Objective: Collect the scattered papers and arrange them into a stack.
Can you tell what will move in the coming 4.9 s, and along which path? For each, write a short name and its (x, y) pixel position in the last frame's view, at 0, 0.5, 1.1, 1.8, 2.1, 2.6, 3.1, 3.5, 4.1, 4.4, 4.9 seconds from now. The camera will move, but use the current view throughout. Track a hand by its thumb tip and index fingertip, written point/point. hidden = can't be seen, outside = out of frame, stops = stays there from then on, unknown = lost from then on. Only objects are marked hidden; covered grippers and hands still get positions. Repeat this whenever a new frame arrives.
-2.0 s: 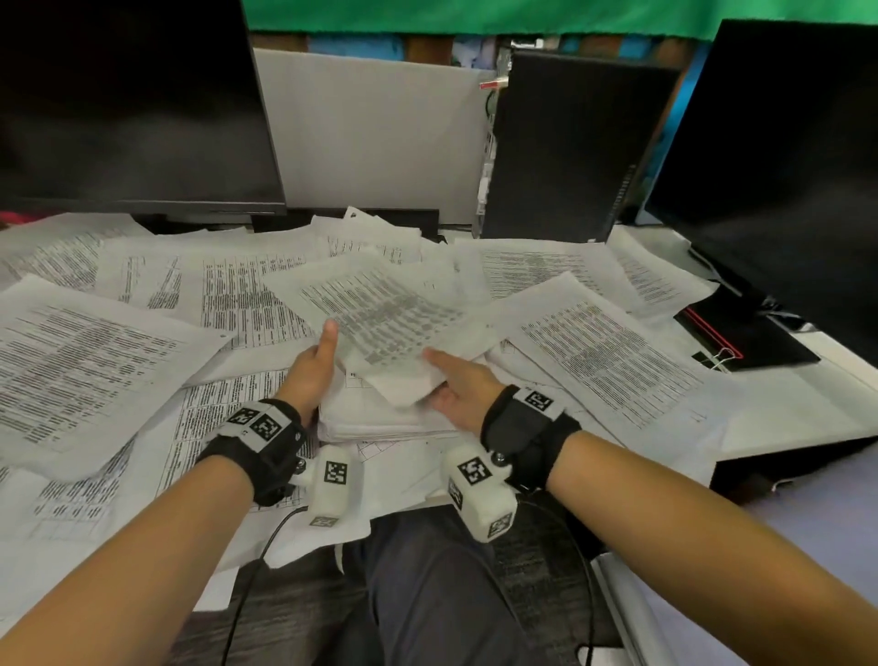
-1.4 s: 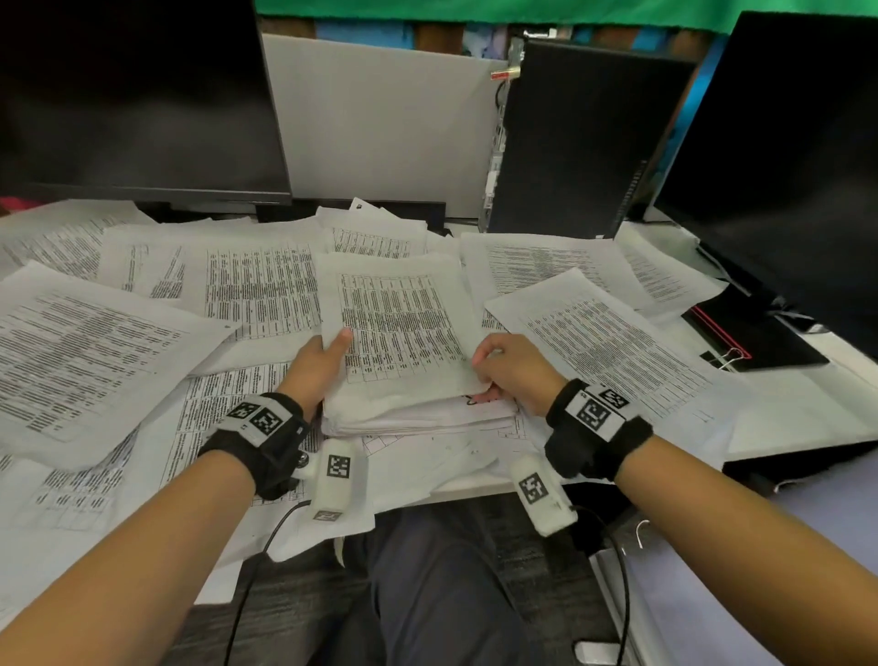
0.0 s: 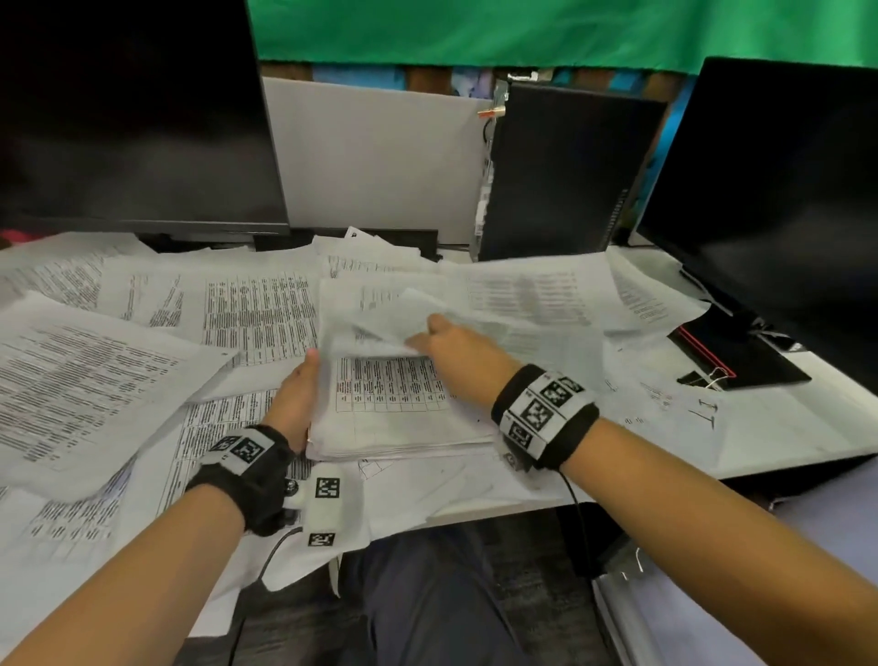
thick stack of printed papers: (401, 412) (401, 412) (401, 412) (401, 412) (401, 412) (401, 412) (401, 412) (391, 367) (403, 164) (412, 263) (391, 276)
printed sheet marked IT: (480, 330) (449, 383) (415, 345) (396, 351) (396, 351) (396, 351) (396, 351) hidden hidden hidden hidden
printed table sheet: (528, 293) (528, 293) (528, 293) (518, 307) (568, 219) (433, 286) (404, 300) (394, 351) hidden hidden hidden
left hand: (314, 339)/(324, 354) (336, 386)/(317, 343) (320, 347)/(323, 351) (339, 392)/(338, 344) (347, 379)/(319, 337) (334, 390)/(338, 366) (326, 390)/(336, 369) (343, 372)/(341, 364) (299, 202)/(293, 179) (335, 160)/(329, 141) (355, 291)/(361, 307)
right hand: (446, 353)/(411, 341) (473, 349)/(506, 321) (478, 324)/(484, 333) (495, 326)/(495, 330) (506, 201)/(492, 187) (500, 270)/(510, 261) (475, 324)/(462, 313) (462, 368)/(465, 343) (471, 209)/(466, 188) (470, 182)/(479, 164) (423, 296)/(433, 295)

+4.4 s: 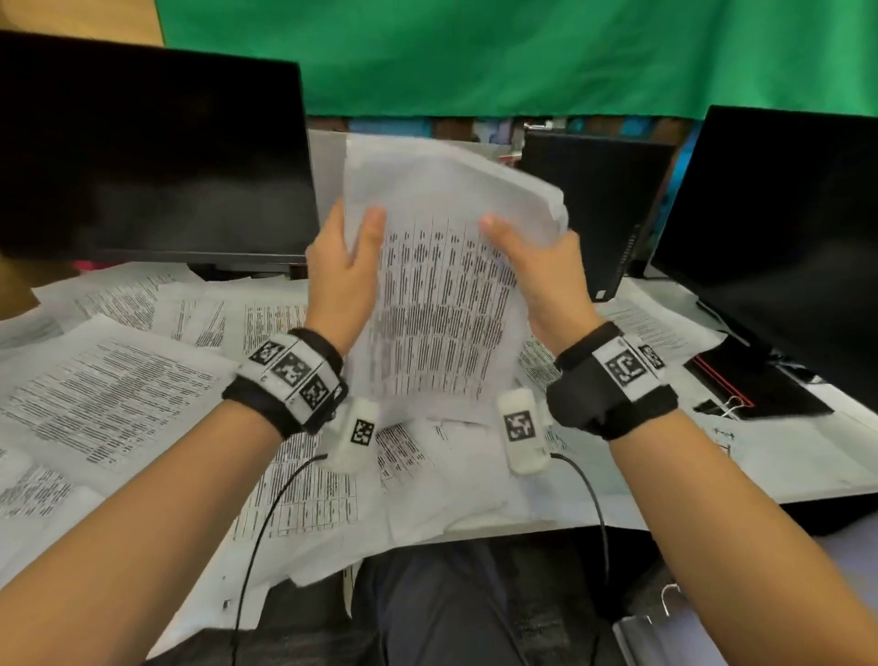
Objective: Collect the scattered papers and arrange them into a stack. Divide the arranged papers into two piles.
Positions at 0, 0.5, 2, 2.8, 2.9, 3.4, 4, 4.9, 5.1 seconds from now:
thick stack of printed papers: (439, 288) (419, 299) (411, 380) stops
bundle of printed table sheets: (110, 398) (110, 398) (112, 394) (253, 390) (252, 393) (246, 406) (242, 423) (245, 406) (249, 402)
few printed sheets: hidden hidden hidden (79, 431) (77, 428) (30, 260) (230, 392) (244, 398) (247, 394)
left hand: (374, 204)/(368, 188) (384, 316)/(388, 330) (73, 398)/outside (26, 410)/outside (27, 425)/outside outside (151, 430)/(169, 413) outside outside
right hand: (488, 221)/(496, 206) (445, 321)/(453, 320) (306, 348)/(330, 339) (300, 393)/(308, 381) (302, 394)/(301, 381) (295, 400)/(296, 389) (286, 357)/(308, 369) (279, 406)/(289, 390) (281, 401)/(289, 390)

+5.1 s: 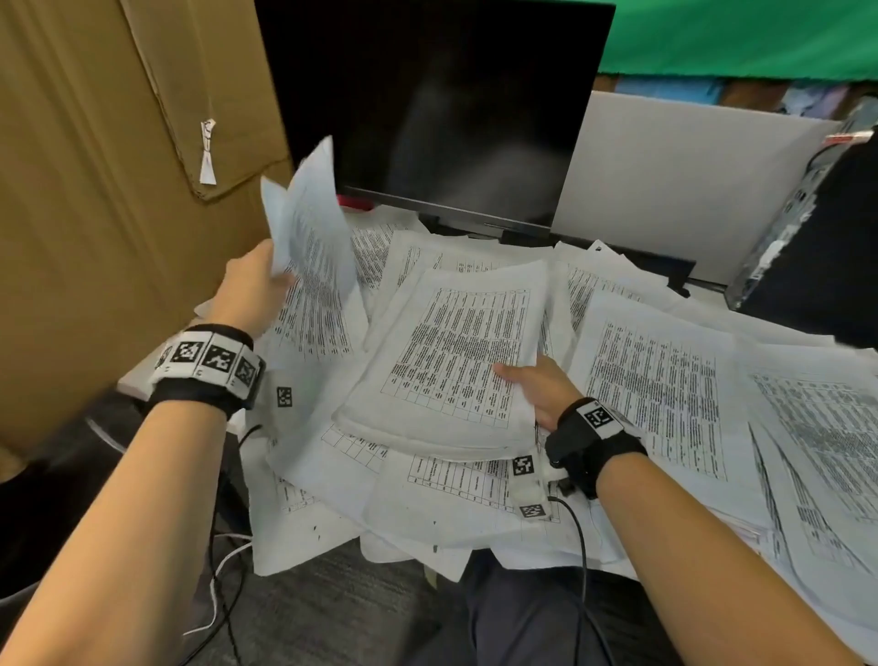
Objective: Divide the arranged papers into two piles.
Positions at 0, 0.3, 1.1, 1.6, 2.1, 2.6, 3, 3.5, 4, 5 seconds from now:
bundle of printed table sheets: (457, 357) (453, 357) (466, 357) (474, 336) (463, 349) (459, 349) (461, 350) (450, 410) (465, 355) (456, 352)
few printed sheets: (313, 254) (388, 125) (485, 307) (482, 327) (468, 340) (465, 341) (466, 341) hidden hidden hidden
few curled printed sheets: (288, 251) (288, 251) (288, 251) (288, 251) (297, 259) (303, 217) (366, 190) (473, 267) (477, 339) (457, 341)
left hand: (288, 273)/(288, 257) (315, 123)/(311, 101) (431, 321)/(428, 260) (406, 347)/(415, 313) (346, 280)/(318, 287) (342, 243)/(340, 226) (375, 60)/(383, 55) (382, 255)/(383, 263) (395, 357)/(391, 360) (381, 301)/(372, 308)
right hand: (490, 367)/(495, 357) (487, 355)/(526, 350) (523, 325)/(514, 341) (495, 351)/(512, 341) (499, 365)/(506, 350) (498, 364)/(509, 346) (497, 365)/(506, 350) (506, 356)/(512, 350) (499, 339)/(517, 342) (504, 365)/(507, 356)

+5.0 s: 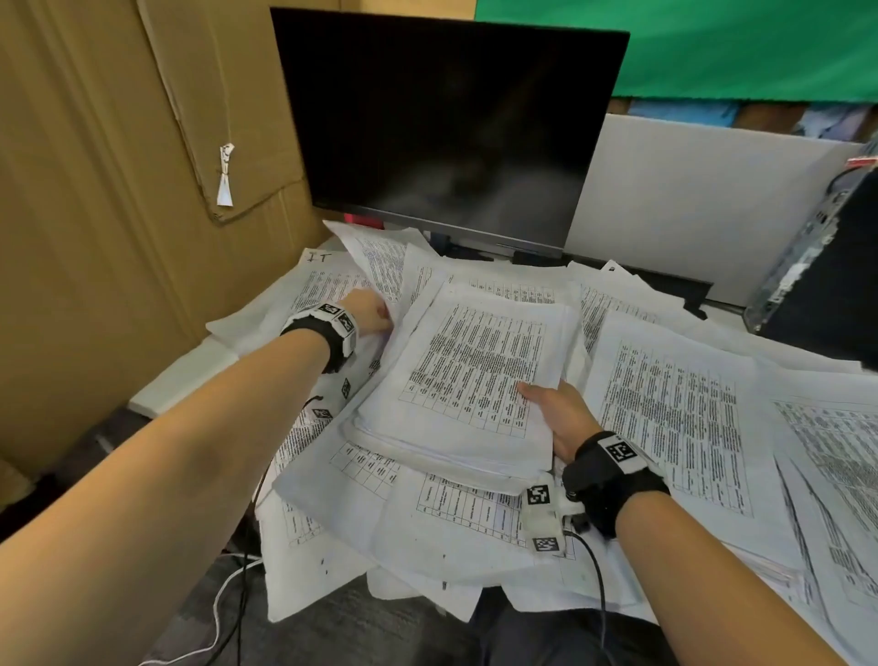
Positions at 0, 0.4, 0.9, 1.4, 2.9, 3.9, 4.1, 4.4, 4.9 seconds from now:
bundle of printed table sheets: (466, 373) (466, 374) (470, 373) (470, 375) (483, 436) (466, 383) (470, 379) (473, 376) (481, 376)
printed sheets marked IT: (373, 264) (368, 282) (371, 270) (406, 198) (487, 296) (472, 365) (475, 368) (476, 366) hidden
printed table sheet: (268, 309) (268, 309) (268, 309) (268, 309) (268, 309) (334, 306) (307, 272) (558, 193) (558, 383)
left hand: (392, 322)/(383, 328) (295, 318)/(266, 315) (382, 304)/(347, 305) (339, 176)/(337, 178) (458, 297)/(427, 292) (316, 334)/(305, 324) (332, 266)/(336, 264) (441, 258)/(426, 211) (493, 419)/(496, 422)
right hand: (516, 388)/(518, 379) (518, 389)/(518, 379) (518, 387)/(522, 376) (517, 386)/(524, 369) (541, 346)/(537, 369) (513, 385)/(521, 370) (513, 385)/(520, 370) (514, 384)/(523, 370) (557, 339)/(532, 350)

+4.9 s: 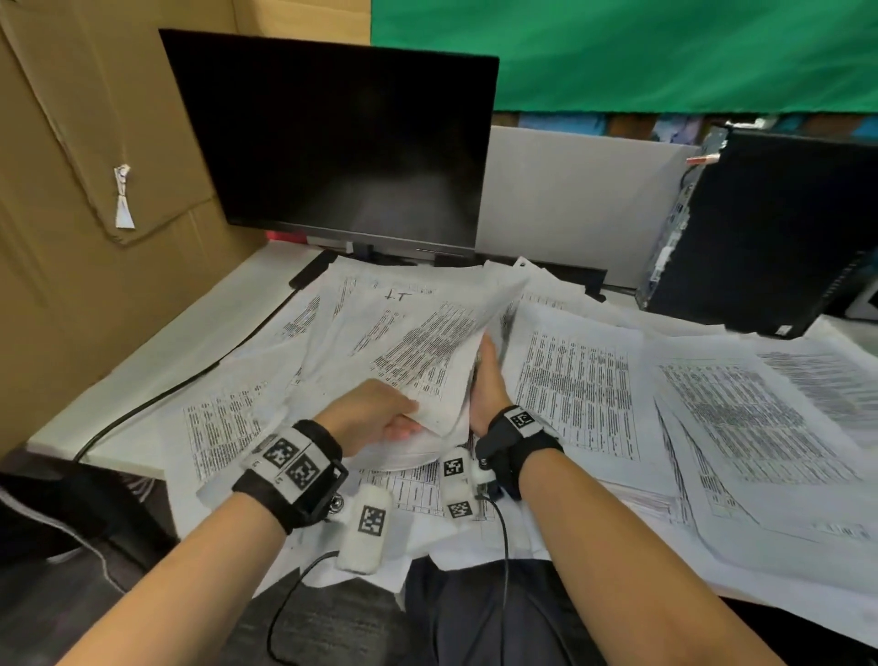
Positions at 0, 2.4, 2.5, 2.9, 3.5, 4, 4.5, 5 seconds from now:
thick stack of printed papers: (579, 395) (579, 395) (579, 395) (579, 395) (579, 395) (579, 395) (585, 385) (666, 329)
bundle of printed table sheets: (405, 371) (586, 379) (589, 373) (611, 299) (666, 276) (594, 373) (587, 371) hidden
left hand: (416, 408)/(419, 411) (548, 355)/(514, 370) (546, 364)/(508, 360) (538, 356)/(535, 325) (627, 298)/(615, 266) (523, 382)/(518, 377) (523, 369)/(519, 368) (632, 307)/(600, 267)
right hand: (470, 329)/(454, 344) (633, 401)/(627, 406) (635, 403)/(631, 409) (651, 407)/(641, 373) (703, 313)/(719, 293) (635, 402)/(644, 390) (632, 412)/(640, 385) (691, 334)/(706, 299)

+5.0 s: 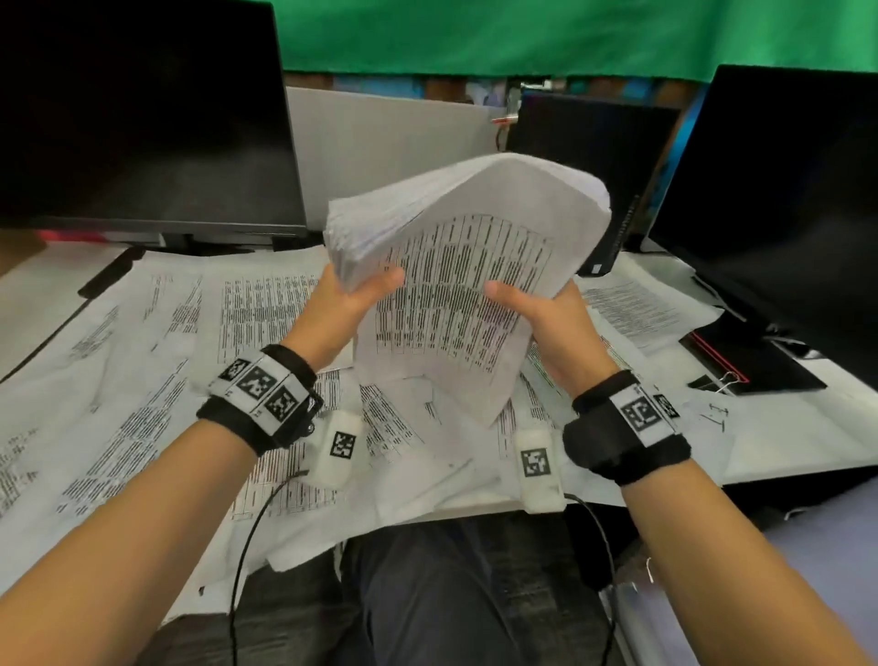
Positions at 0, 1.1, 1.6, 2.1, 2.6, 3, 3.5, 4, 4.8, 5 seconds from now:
thick stack of printed papers: (460, 282) (446, 348) (424, 350) stops
thin bundle of printed sheets: (263, 313) (263, 313) (263, 313) (229, 326) (237, 338) (246, 396) (231, 353) (309, 358) (304, 385) (310, 381)
printed sheets marked Admin: hidden hidden hidden hidden hidden (162, 565) (162, 565) (172, 465) outside (64, 204)
left hand: (419, 265)/(397, 228) (314, 338)/(306, 327) (20, 378)/outside (112, 415)/(91, 424) (165, 428)/(139, 410) (130, 414)/(120, 411) (115, 335)/(131, 308) (100, 398)/(44, 387) outside outside
right hand: (485, 283)/(498, 248) (495, 355)/(497, 356) (371, 340)/(391, 330) (298, 367)/(298, 365) (311, 348)/(318, 348) (325, 412)/(313, 417) (285, 348)/(327, 330) (332, 356)/(348, 364) (342, 374)/(346, 366) (338, 371)/(341, 359)

